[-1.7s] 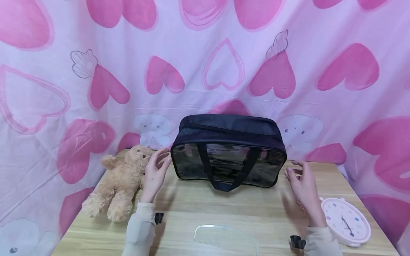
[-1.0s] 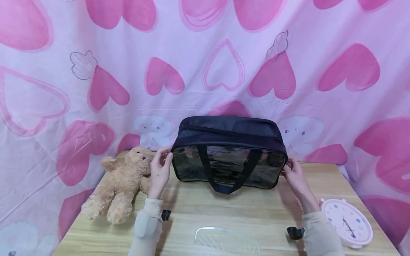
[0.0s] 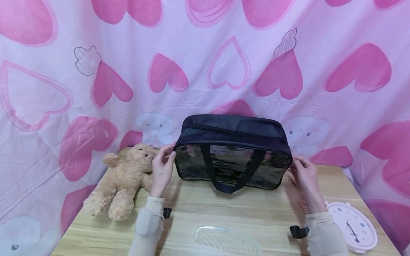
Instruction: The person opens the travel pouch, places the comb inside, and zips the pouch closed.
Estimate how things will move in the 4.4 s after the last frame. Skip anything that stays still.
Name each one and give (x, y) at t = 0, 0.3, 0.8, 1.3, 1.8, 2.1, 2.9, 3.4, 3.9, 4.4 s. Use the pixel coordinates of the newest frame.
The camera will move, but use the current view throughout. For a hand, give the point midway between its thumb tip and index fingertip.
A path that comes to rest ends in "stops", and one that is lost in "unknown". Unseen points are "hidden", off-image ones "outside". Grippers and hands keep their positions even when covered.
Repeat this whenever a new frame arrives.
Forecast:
right hand: (292, 159) (296, 156) (298, 150) (296, 145) (295, 146) (293, 144) (281, 133) (271, 129) (260, 123) (247, 122)

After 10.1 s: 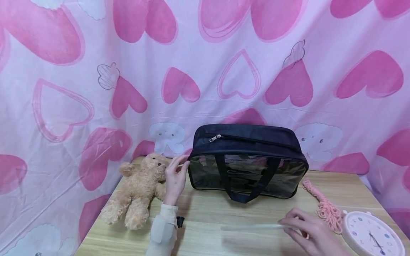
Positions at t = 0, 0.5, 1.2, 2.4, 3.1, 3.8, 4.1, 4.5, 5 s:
pale plastic comb: (261, 228) (280, 191) (286, 153) (284, 141) (282, 144) (283, 136) (283, 134) (280, 133) hidden
right hand: (283, 229) (310, 196) (323, 161) (309, 141) (310, 144) (310, 132) (311, 130) (301, 128) unknown

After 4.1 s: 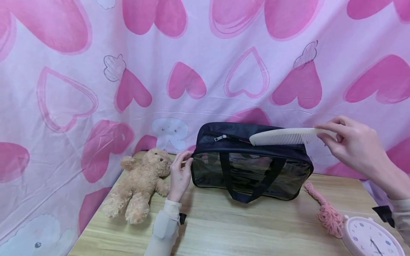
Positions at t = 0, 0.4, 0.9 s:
right hand: (321, 133) (310, 131) unknown

